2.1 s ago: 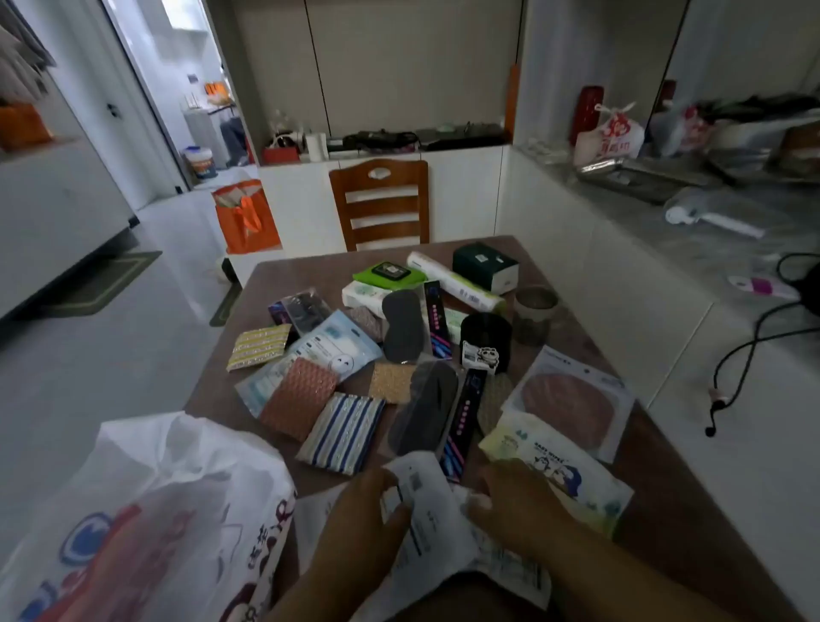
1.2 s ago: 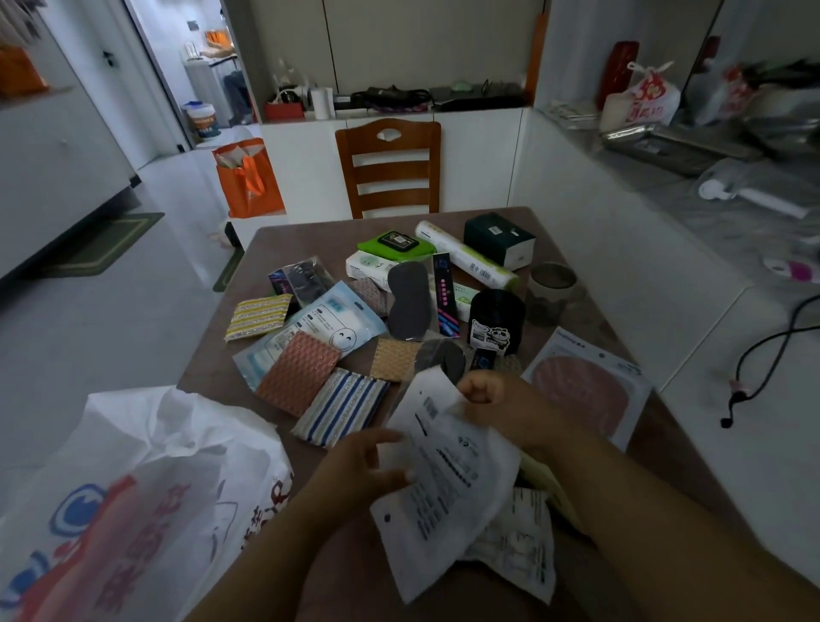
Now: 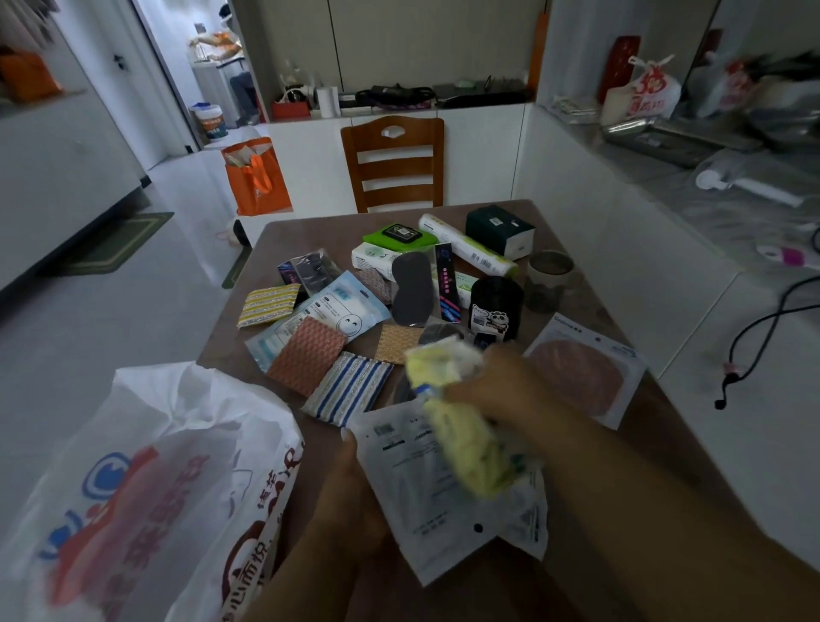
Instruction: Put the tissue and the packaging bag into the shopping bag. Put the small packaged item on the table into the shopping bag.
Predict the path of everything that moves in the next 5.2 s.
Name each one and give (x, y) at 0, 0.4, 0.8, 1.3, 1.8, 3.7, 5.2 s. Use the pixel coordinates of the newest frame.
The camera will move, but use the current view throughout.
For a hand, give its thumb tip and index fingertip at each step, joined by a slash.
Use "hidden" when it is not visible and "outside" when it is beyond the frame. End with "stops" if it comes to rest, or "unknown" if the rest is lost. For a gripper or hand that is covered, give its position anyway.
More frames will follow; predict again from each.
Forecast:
flat white printed packet: (429, 494) (450, 522) (434, 501) (463, 532) (390, 571) hidden hidden
yellow tissue pack: (464, 417) (400, 482) (374, 465) (404, 497) (335, 510) (175, 534) (175, 534)
small white pouch with QR code: (528, 519) (528, 519) (511, 505) (446, 425) (377, 459) (223, 506) (223, 506)
blue striped sponge: (347, 389) (347, 389) (347, 389) (347, 389) (347, 389) (351, 390) (355, 307)
copper red sponge: (307, 355) (307, 355) (307, 355) (307, 355) (307, 355) (300, 340) hidden
left hand: (344, 431)/(389, 435) (406, 468)/(402, 458) (373, 452)/(373, 442) (391, 442)/(407, 441) (296, 430)/(360, 423) (337, 333)/(338, 343) unknown
right hand: (433, 392)/(460, 379) (493, 394)/(502, 411) (491, 475)/(502, 469) (447, 401)/(453, 400) (367, 451)/(364, 426) (345, 387)/(385, 363) (350, 292)/(355, 295)

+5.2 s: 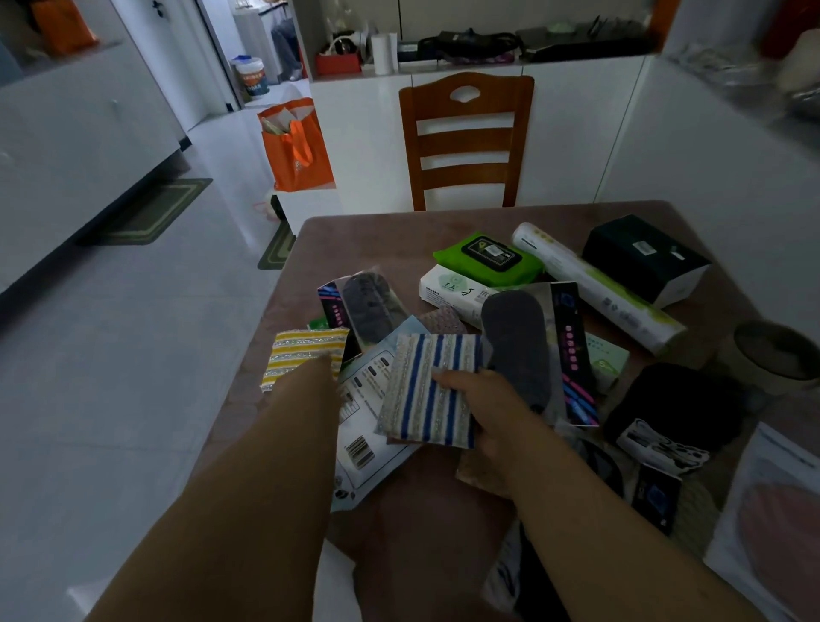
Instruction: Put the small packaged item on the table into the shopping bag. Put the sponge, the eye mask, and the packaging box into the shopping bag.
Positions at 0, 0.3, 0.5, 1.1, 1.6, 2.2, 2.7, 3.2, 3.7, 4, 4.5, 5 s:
white plastic shopping bag: (331, 587) (331, 587) (331, 587) (331, 587) (331, 587) (331, 587) outside outside outside outside stops
blue striped sponge: (432, 389) (448, 366) (470, 319) (385, 361) (389, 351) outside hidden hidden hidden outside stops
copper red sponge: hidden hidden (421, 301) hidden hidden hidden hidden hidden hidden outside stops
yellow striped sponge: hidden (301, 317) (386, 322) (400, 410) (379, 550) hidden hidden hidden hidden hidden hidden hidden
pale pink sponge: (442, 322) (442, 323) (442, 324) (441, 327) (447, 322) outside outside outside stops
gold sponge: (482, 472) (482, 472) (482, 472) (482, 472) (482, 472) (482, 472) (482, 472) (482, 472) (486, 474) (488, 476) (447, 407) (507, 537)
right hand: (428, 371)/(431, 367) (447, 351)/(448, 346) (476, 308)/(464, 301) (464, 349)/(469, 348) (456, 306)/(453, 309) outside outside (317, 609)/(309, 564) (412, 521)/(401, 501) (483, 452)/(496, 447) (473, 403)/(483, 388) (723, 589)/(756, 593)

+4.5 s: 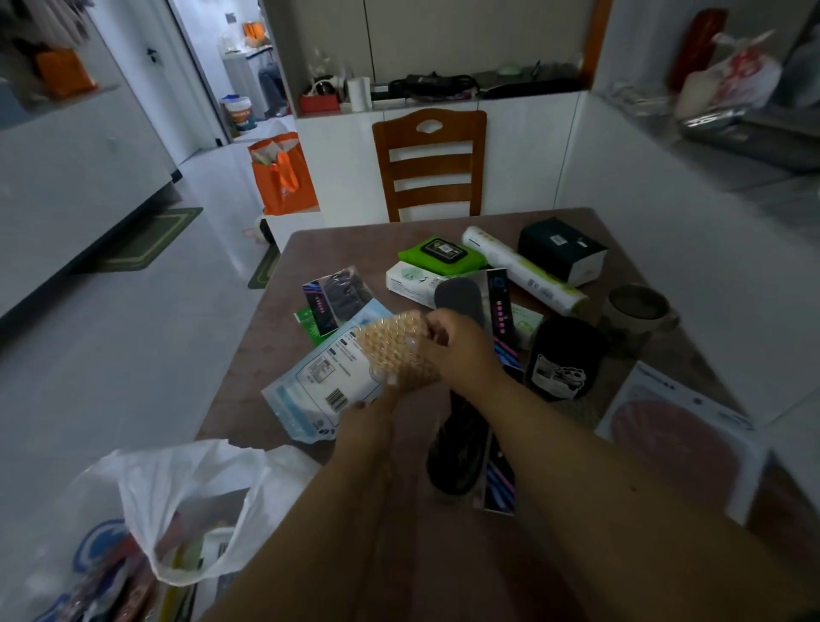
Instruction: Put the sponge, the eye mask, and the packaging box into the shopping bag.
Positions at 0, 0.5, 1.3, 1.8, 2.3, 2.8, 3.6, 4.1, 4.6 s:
gold sponge: (397, 349) (445, 444) (465, 472) (444, 499) (465, 568) (455, 562) (442, 573) (435, 522) (439, 535)
olive beige sponge: (580, 457) (580, 457) (562, 446) (551, 435) (467, 512) (456, 501) (430, 517) (409, 482) (451, 470)
packaged black eye mask: (470, 455) (470, 455) (535, 521) (510, 565) (538, 575) (528, 573) (475, 567) (464, 519) (497, 505)
clear packet with round pink pad: (683, 440) (683, 440) (683, 440) (683, 440) (652, 433) (518, 564) outside (475, 570) (488, 565)
left hand: (396, 379)/(387, 391) (441, 435)/(428, 461) (484, 465)/(461, 480) (453, 495)/(436, 509) (454, 499)/(466, 503) (442, 482)/(460, 483) (408, 504)/(429, 489) (392, 472)/(424, 462) (437, 449)/(429, 441)
right hand: (411, 337)/(420, 330) (590, 459)/(617, 465) (603, 462)/(612, 466) (551, 454)/(546, 442) (623, 476)/(635, 469) (591, 513)/(589, 524) (478, 465)/(456, 494) (516, 475)/(497, 475) (488, 441)/(472, 420)

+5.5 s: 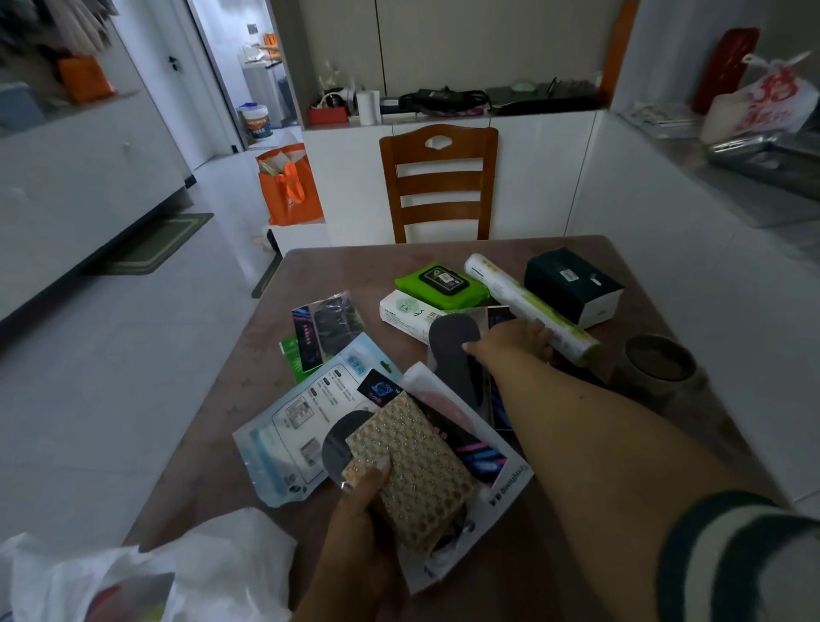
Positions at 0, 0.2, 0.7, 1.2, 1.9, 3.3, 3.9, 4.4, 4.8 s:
white plastic shopping bag: (167, 577) (167, 577) (167, 577) (167, 577) (167, 577) (167, 577) (167, 577) (167, 577) (210, 593)
gold sponge: (436, 532) (433, 527) (432, 576) (411, 569) (405, 606) outside outside hidden hidden
olive beige sponge: (410, 471) (408, 468) (415, 508) (362, 538) (374, 543) outside outside hidden hidden
packaged black eye mask: (429, 436) (427, 433) (422, 463) (400, 471) (407, 491) outside outside hidden hidden
packaged black eye mask: (464, 353) (449, 355) (489, 384) (518, 366) hidden hidden hidden hidden hidden
clear packet with round pink pad: (474, 494) (471, 493) (482, 546) (449, 511) (447, 543) outside outside hidden hidden
light blue packet: (307, 421) (307, 421) (307, 421) (307, 421) (307, 421) (513, 491) outside outside outside
left hand: (396, 462)/(410, 446) (396, 460)/(407, 448) (401, 480)/(415, 475) (348, 488)/(377, 456) (365, 504)/(385, 484) (339, 582)/(380, 483) (407, 581)/(393, 515) outside outside
right hand: (463, 344)/(527, 323) (474, 335)/(492, 328) (491, 335)/(492, 339) (539, 331)/(542, 332) (427, 361)/(422, 389) (501, 373)/(475, 366) (391, 579)/(419, 475) outside outside

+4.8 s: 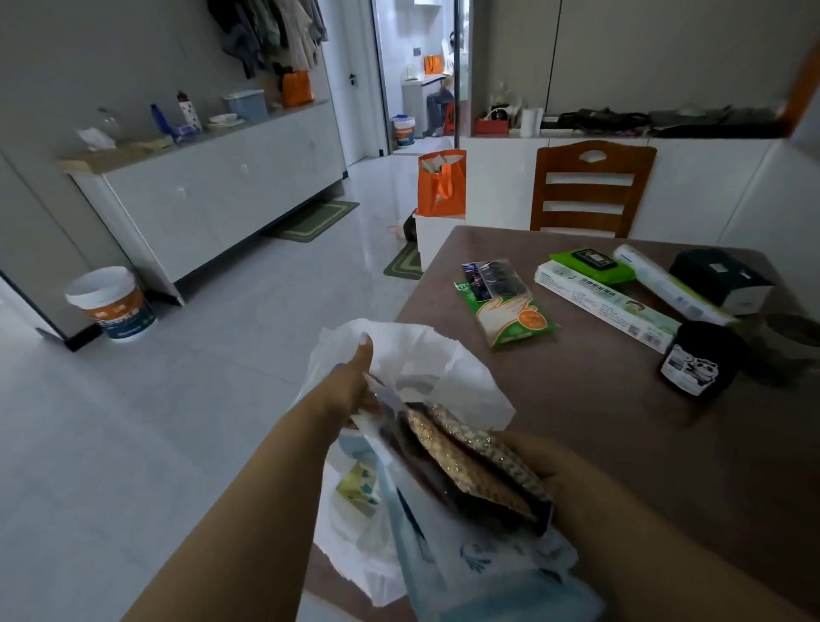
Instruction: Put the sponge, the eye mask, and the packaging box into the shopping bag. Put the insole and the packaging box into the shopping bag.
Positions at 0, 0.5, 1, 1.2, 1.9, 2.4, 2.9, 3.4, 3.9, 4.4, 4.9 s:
white plastic shopping bag: (391, 430) (394, 455) (392, 478) (393, 477) (453, 394) (527, 416) (514, 426) (522, 427) (522, 408) stops
gold sponge: (461, 464) (444, 453) (389, 389) (377, 414) hidden hidden hidden hidden hidden hidden hidden
olive beige sponge: (487, 451) (471, 424) (417, 385) (537, 371) (537, 371) (537, 371) hidden hidden hidden hidden hidden
packaged black eye mask: (429, 468) (412, 449) (403, 357) (389, 361) hidden hidden hidden hidden hidden hidden hidden
packaged black eye mask: (493, 280) (493, 280) (493, 280) (493, 280) (493, 280) (493, 280) (493, 280) (493, 280) (493, 280) (493, 276) (505, 266)
clear packet with round pink pad: (480, 539) (481, 508) (406, 465) (405, 486) hidden hidden hidden hidden hidden hidden hidden
light blue packet: (493, 590) (503, 557) (405, 488) (427, 453) (499, 342) hidden hidden hidden hidden hidden hidden
green pack of gloves: (507, 314) (507, 314) (507, 314) (507, 314) (507, 314) (507, 314) (507, 314) (507, 314) (507, 314) (507, 314) (510, 294)
left hand: (365, 332)/(389, 390) (384, 353)/(359, 425) (380, 339)/(357, 435) (366, 335)/(346, 417) (395, 183)/(426, 246) (561, 242)/(542, 246) (510, 353)/(496, 343) (523, 336)/(513, 345) (522, 205)/(516, 222) (484, 283)/(486, 293) (481, 279)/(499, 296)
right hand: (466, 442)/(466, 456) (461, 416)/(465, 428) (427, 368)/(430, 383) (443, 353)/(470, 374) (571, 249)/(568, 260) (606, 279)/(614, 243) (587, 349)/(616, 290) (562, 348)/(574, 300) (552, 225)/(558, 238) (516, 276)/(525, 287) (537, 274)/(536, 281)

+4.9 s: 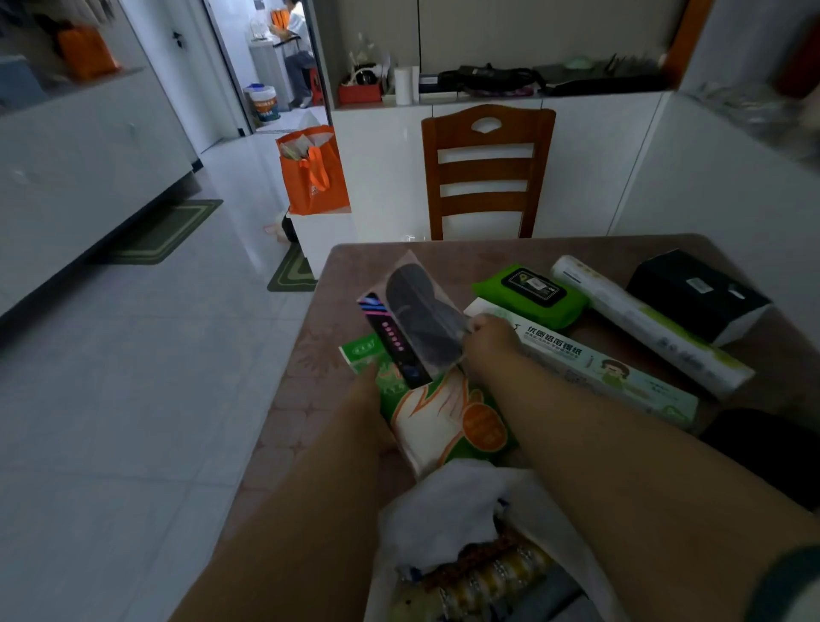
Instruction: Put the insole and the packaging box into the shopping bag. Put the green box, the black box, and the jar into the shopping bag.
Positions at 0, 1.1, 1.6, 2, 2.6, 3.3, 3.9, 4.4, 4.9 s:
white plastic shopping bag: (487, 545) (487, 545) (487, 545) (480, 609) (485, 601) (513, 519) stops
packaged black eye mask: (414, 321) (481, 319) (566, 349) (567, 618) outside outside hidden hidden hidden
green pack of gloves: (436, 413) (496, 362) (591, 440) (518, 572) outside outside hidden hidden hidden
green wet wipes pack: (530, 294) (530, 294) (530, 294) (530, 294) (530, 294) (530, 294) (525, 283) (521, 274) (566, 304)
dark green box: (698, 296) (698, 296) (698, 296) (698, 296) (698, 296) (698, 296) (698, 296) (698, 296) (680, 286)
left hand: (382, 360)/(415, 383) (458, 326)/(467, 331) (424, 306)/(463, 377) (311, 500)/(298, 517) outside/(295, 526) (584, 237)/(563, 280) unknown
right hand: (465, 332)/(465, 340) (544, 287)/(547, 313) (592, 354)/(578, 319) outside/(555, 528) outside (595, 324)/(601, 327) unknown

